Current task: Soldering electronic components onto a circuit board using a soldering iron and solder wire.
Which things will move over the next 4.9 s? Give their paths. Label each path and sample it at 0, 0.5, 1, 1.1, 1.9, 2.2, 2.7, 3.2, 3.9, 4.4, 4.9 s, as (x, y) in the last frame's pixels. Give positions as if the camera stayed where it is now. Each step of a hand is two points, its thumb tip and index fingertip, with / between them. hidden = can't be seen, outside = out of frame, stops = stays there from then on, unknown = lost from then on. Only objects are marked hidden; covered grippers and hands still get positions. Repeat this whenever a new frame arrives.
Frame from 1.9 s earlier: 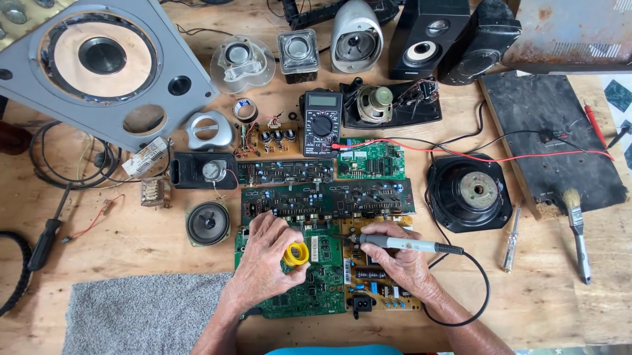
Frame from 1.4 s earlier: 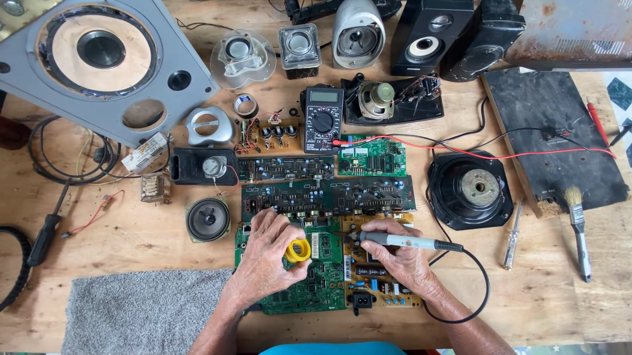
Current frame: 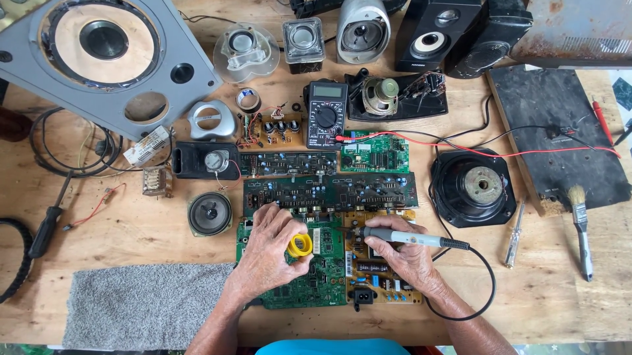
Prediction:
grey soldering iron: (403, 237) (403, 236) (401, 237) (401, 237) (402, 238) (400, 237) (402, 238) (404, 240) (401, 243) (412, 245) (414, 246)

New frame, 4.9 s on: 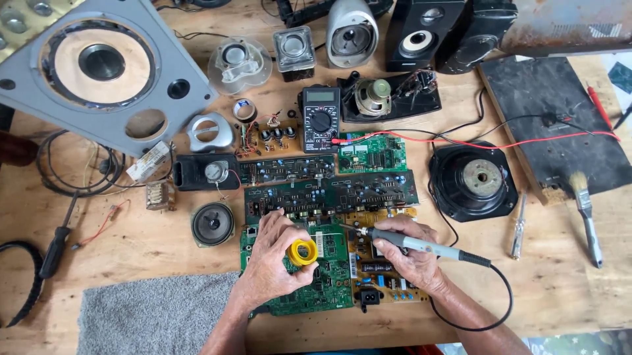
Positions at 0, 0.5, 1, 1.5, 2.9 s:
left hand: (315, 261)/(305, 240) (319, 258)/(308, 238) (314, 252)/(304, 236) (309, 248)/(301, 232) (308, 261)/(304, 245)

